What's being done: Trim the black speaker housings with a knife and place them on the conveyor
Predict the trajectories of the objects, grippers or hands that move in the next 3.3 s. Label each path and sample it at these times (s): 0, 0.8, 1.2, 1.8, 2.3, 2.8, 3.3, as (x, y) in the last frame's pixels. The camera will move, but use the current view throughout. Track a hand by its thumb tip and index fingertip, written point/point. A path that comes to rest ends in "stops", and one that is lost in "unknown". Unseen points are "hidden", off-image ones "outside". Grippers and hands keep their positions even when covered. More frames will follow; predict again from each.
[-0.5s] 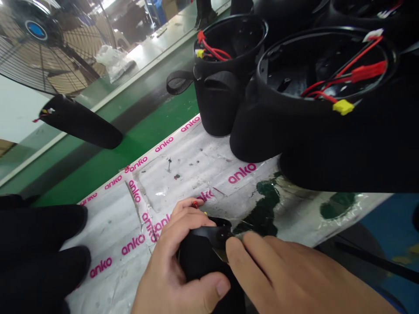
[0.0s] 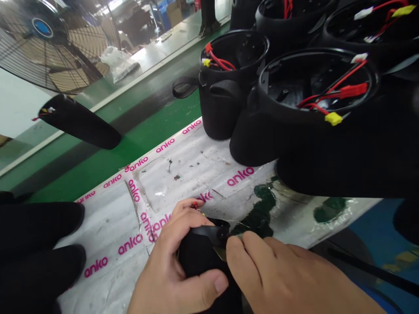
black speaker housing: (206, 269) (207, 285) (205, 283) (206, 282) (207, 282) (208, 279) (210, 291)
utility knife with blue handle: hidden (261, 265) (228, 256) (229, 254) (229, 253) (229, 250) (233, 244)
left hand: (232, 284)/(217, 229) (225, 277)/(214, 237) (229, 281)/(216, 241) (228, 284)/(219, 238) (228, 278)/(215, 240) (229, 286)/(219, 239) (230, 273)/(220, 234)

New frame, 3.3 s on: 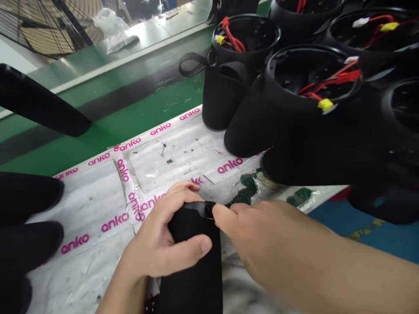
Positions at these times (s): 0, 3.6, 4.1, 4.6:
black speaker housing: (192, 262) outside stops
black speaker housing: (41, 102) (50, 6) (104, 296) (167, 293)
utility knife with blue handle: (217, 222) (216, 188) (195, 159) (200, 148)
left hand: (214, 242)/(209, 210) (50, 7)/outside outside (114, 303)/(110, 233)
right hand: (248, 235)/(228, 235) (190, 185)/(189, 183) (146, 139)/(155, 131) (156, 148)/(161, 133)

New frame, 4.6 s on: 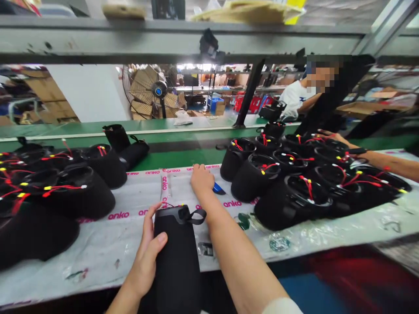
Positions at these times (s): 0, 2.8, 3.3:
black speaker housing: (177, 260) (208, 241) (211, 242)
utility knife with blue handle: (217, 188) hidden (234, 241)
left hand: (164, 228)/(160, 205) (222, 263)/(218, 217) (218, 259)/(220, 219)

